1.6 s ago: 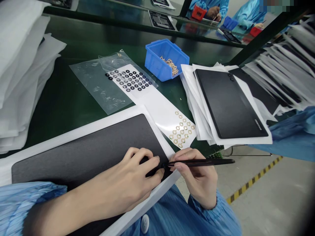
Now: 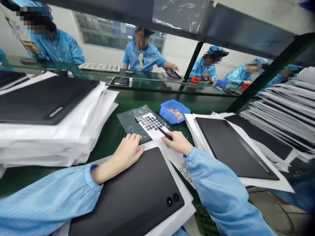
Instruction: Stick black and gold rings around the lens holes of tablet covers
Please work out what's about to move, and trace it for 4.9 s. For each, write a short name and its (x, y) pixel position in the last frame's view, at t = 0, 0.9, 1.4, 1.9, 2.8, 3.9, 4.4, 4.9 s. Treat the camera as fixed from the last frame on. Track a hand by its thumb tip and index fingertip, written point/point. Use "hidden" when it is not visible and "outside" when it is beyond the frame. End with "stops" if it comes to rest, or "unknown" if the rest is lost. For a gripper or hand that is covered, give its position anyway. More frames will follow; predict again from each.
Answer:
black tweezers: (165, 134) (189, 120) (176, 124) (194, 136) (205, 163) (197, 178) (197, 178) (197, 184)
black tablet cover on white foam sheet: (130, 193) (142, 171) (38, 90) (38, 95) stops
small gold ring: hidden hidden hidden hidden (184, 174) (173, 191) stops
left hand: (143, 146)/(142, 145) (131, 139)/(116, 145) (3, 73)/(0, 86) (132, 119)/(130, 115) (176, 170)/(180, 170) (162, 200)/(170, 200) (163, 200)/(171, 199) (162, 201)/(175, 195)
right hand: (162, 138)/(167, 144) (176, 124)/(183, 127) (166, 128)/(172, 135) (189, 124)/(183, 141) (195, 160)/(195, 166) (185, 177)/(185, 184) (184, 176)/(185, 184) (183, 182)/(184, 185)

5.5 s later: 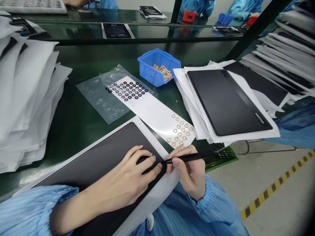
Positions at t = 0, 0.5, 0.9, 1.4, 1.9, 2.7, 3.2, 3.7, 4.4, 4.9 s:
black tweezers: (191, 157) (207, 103) (172, 48) (111, 78) (116, 79) (112, 86) (125, 65) (169, 150) (167, 156) (193, 167)
small gold ring: (160, 146) (161, 125) hidden hidden hidden hidden hidden hidden hidden hidden
left hand: (148, 174)/(162, 168) (144, 163)/(149, 163) (143, 158)/(144, 160) (86, 96)/(82, 94) (88, 83)/(97, 89) (106, 83)/(109, 85) (97, 91)/(95, 94) (150, 154)/(147, 159) (149, 163)/(150, 164) (145, 178)/(159, 169)
right hand: (174, 157)/(173, 161) (184, 103)/(182, 108) (166, 44)/(164, 44) (105, 86)/(110, 87) (110, 83)/(114, 87) (108, 90)/(112, 93) (117, 80)/(122, 85) (164, 165)/(165, 167) (160, 163)/(171, 169) (169, 159)/(168, 163)

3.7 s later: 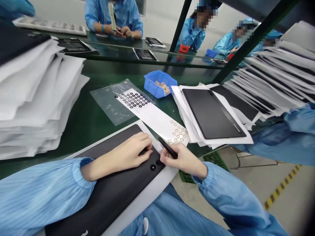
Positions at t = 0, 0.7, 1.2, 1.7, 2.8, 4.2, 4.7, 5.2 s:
black tweezers: (168, 148) (165, 154) (187, 159) (186, 160) (185, 158) (180, 149) (171, 120) (114, 90)
left hand: (152, 150)/(149, 154) (151, 158)/(151, 160) (147, 171)/(159, 164) (149, 174)/(158, 166) (150, 173)/(158, 166) (149, 175)/(156, 169) (149, 173)/(153, 171) (147, 174)/(152, 173)
right hand: (163, 161)/(164, 163) (160, 160)/(169, 164) (168, 154)/(167, 157) (164, 157)/(167, 162) (164, 157)/(168, 162) (166, 155)/(167, 153) (152, 128)/(157, 130) (107, 98)/(110, 99)

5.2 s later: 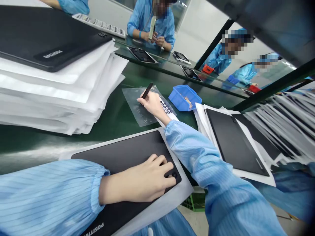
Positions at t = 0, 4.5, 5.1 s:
black tweezers: (146, 92) hidden (213, 132)
stack of black tablet covers with foam sheets: (236, 141) (123, 167) (142, 152)
left hand: (165, 184)/(169, 184) (120, 145)/(126, 144) (161, 182)/(186, 158)
right hand: (136, 98)/(140, 99) outside/(170, 230) (211, 126)/(206, 131)

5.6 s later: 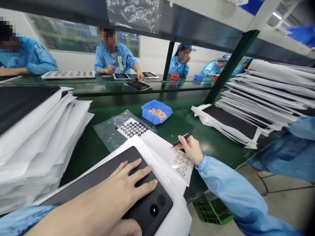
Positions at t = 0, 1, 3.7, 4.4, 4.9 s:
black tweezers: (182, 140) (189, 179) (190, 184) (198, 190) (201, 114)
small gold ring: hidden (162, 200) (164, 199) (163, 201) (168, 126)
left hand: (139, 224)/(158, 184) (140, 226)/(162, 213) (145, 218)/(161, 198) (148, 226)/(158, 197) (151, 230)/(159, 196)
right hand: (177, 135)/(180, 139) (181, 172)/(180, 185) (188, 178)/(179, 183) (186, 186)/(181, 190) (189, 112)/(184, 115)

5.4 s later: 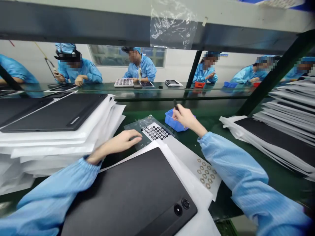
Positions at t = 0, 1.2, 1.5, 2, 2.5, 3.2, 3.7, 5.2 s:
black tweezers: (176, 107) (143, 128) (146, 125) (149, 122) (148, 123) (152, 119) (194, 179) (230, 184)
left hand: (142, 139)/(144, 139) (140, 134)/(140, 130) (140, 134)/(140, 129) (136, 129)/(131, 126) (143, 124)/(143, 125) (140, 125)/(139, 123) unknown
right hand: (174, 111)/(173, 114) (143, 130)/(142, 130) (144, 130)/(143, 130) (146, 127)/(145, 128) (144, 128)/(145, 129) (147, 123)/(150, 126) (189, 194)/(192, 199) (208, 173)/(205, 197)

